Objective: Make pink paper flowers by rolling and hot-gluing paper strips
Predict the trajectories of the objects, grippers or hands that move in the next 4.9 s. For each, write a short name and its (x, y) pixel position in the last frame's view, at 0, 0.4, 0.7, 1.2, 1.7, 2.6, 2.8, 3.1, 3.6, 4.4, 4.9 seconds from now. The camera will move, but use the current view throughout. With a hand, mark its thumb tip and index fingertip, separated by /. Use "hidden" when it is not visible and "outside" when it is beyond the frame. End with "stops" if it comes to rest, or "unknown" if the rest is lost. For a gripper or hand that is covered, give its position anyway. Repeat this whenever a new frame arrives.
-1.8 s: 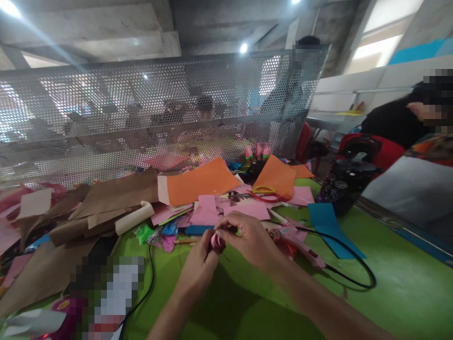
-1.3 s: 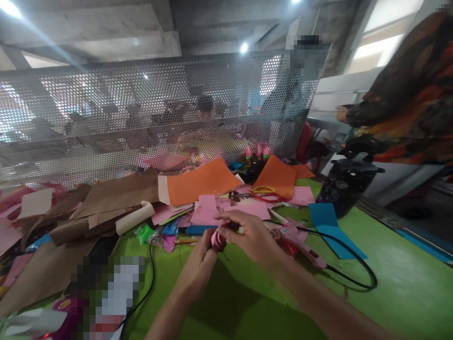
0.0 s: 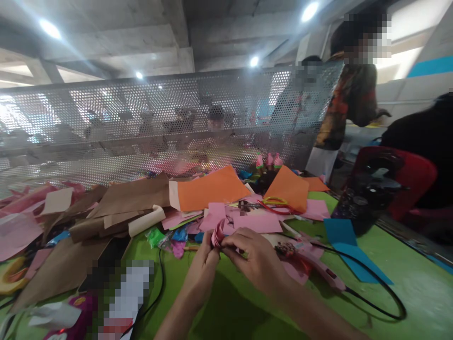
rolled pink paper flower: (218, 235) (220, 236) (220, 236) (220, 235) (219, 236) (220, 237) (225, 241) (226, 244) (221, 237) (220, 237) (217, 234)
left hand: (218, 246)/(224, 237) (219, 249)/(226, 239) (217, 249)/(224, 239) (217, 249)/(225, 239) (219, 249)/(224, 239) (219, 245)/(224, 239) (224, 249)/(229, 242) (225, 253)/(231, 245) (220, 246)/(224, 237) (218, 245)/(223, 240) (216, 242)/(219, 233)
right hand: (225, 250)/(221, 249) (225, 249)/(224, 250) (224, 248)/(224, 252) (225, 248)/(222, 252) (226, 249)/(221, 252) (234, 236)/(230, 227) (233, 233)/(228, 223) (232, 230)/(228, 233) (236, 230)/(233, 225) (229, 252)/(224, 253) (230, 239)/(229, 240)

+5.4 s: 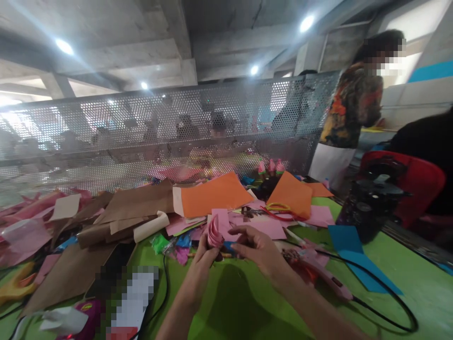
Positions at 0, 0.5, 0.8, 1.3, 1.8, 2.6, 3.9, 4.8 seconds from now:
rolled pink paper flower: (214, 234) (225, 232) (231, 244) (232, 247) (235, 254) (249, 278) (255, 287) (256, 288)
pink hot glue gun: (316, 267) (316, 267) (316, 267) (316, 267) (316, 267) (314, 259) (301, 264) hidden
left hand: (219, 245)/(217, 235) (225, 246)/(219, 232) (222, 252)/(226, 238) (236, 259)/(227, 247) (237, 263)/(229, 251) (247, 290)/(240, 263) (241, 278)/(242, 275) (240, 280)/(246, 278)
right hand: (230, 245)/(230, 234) (232, 243)/(230, 229) (240, 242)/(234, 222) (241, 244)/(236, 233) (251, 245)/(243, 227) (321, 272)/(311, 254) (305, 278)/(288, 265) unknown

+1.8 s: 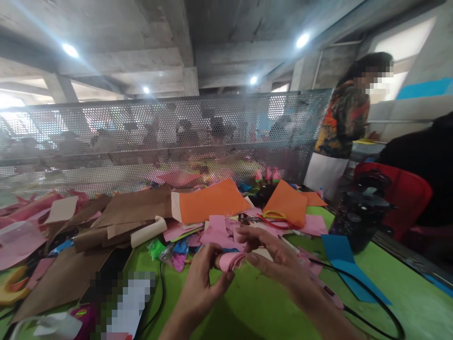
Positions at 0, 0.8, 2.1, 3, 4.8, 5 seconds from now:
rolled pink paper flower: (231, 261) (244, 284) (249, 294) stops
pink hot glue gun: (311, 274) (305, 267) (293, 270) hidden hidden (270, 273)
left hand: (233, 270)/(225, 257) (241, 296)/(236, 270) (237, 284)/(238, 281) (235, 287)/(242, 285) stops
right hand: (247, 252)/(240, 235) (313, 280)/(304, 262) (297, 285)/(281, 273) unknown

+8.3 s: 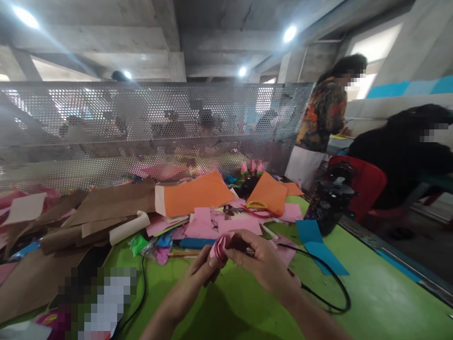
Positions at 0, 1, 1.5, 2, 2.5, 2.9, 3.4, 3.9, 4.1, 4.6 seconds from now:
rolled pink paper flower: (220, 249) (223, 237) (224, 238) (227, 240) (226, 239) (229, 241) (227, 242) (225, 241) stops
left hand: (215, 256)/(216, 243) (220, 255)/(227, 261) (224, 256)/(228, 262) (228, 259)/(228, 250) (225, 257)/(226, 248) (225, 259)/(228, 249) (223, 260)/(226, 251) (224, 258)/(224, 249) (220, 253)/(215, 246) (218, 253)/(213, 245)
right hand: (226, 248)/(223, 243) (235, 252)/(226, 249) (236, 251)/(229, 250) (236, 252)/(234, 255) (236, 252)/(232, 254) (235, 253)/(232, 256) (233, 254)/(229, 257) (232, 255)/(228, 258) stops

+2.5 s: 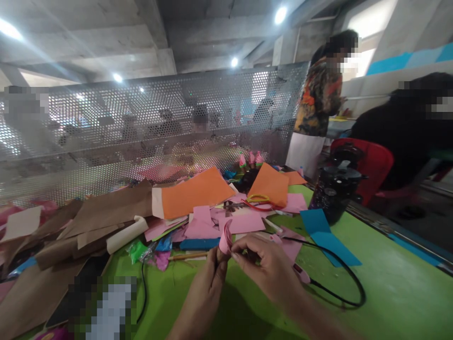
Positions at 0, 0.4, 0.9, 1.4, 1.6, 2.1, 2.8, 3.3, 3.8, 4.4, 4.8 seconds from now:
rolled pink paper flower: (226, 239) (229, 241) (227, 242) (225, 240) (224, 241) (223, 240) (224, 240) (223, 245) (218, 242) stops
left hand: (226, 258)/(227, 248) (225, 260)/(229, 249) (224, 261)/(227, 250) (225, 259)/(225, 248) (220, 254)/(216, 246) (218, 254)/(214, 245) (218, 255)/(216, 246) (225, 255)/(217, 245) unknown
right hand: (237, 252)/(232, 255) (235, 253)/(232, 257) (234, 254)/(230, 257) (233, 255)/(229, 259) (231, 256)/(229, 257) (231, 258)/(226, 259) (232, 259)/(226, 262) (231, 263)/(223, 269) (227, 264)/(215, 262) (231, 258)/(222, 257) (231, 256)/(224, 257)

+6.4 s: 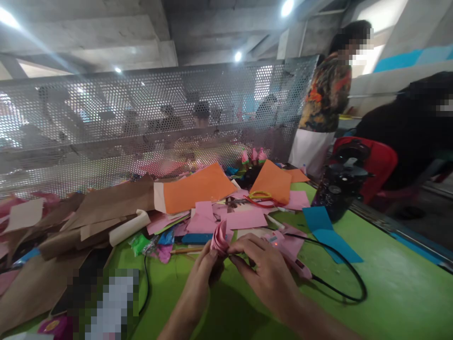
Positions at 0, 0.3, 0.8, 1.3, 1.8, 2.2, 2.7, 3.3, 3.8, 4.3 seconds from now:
left hand: (218, 245)/(226, 239) (217, 244)/(225, 239) (218, 244)/(222, 237) (221, 246)/(224, 236) (222, 249)/(225, 240) (222, 248)/(226, 240) (222, 250)/(225, 240) (224, 252)/(225, 240) stops

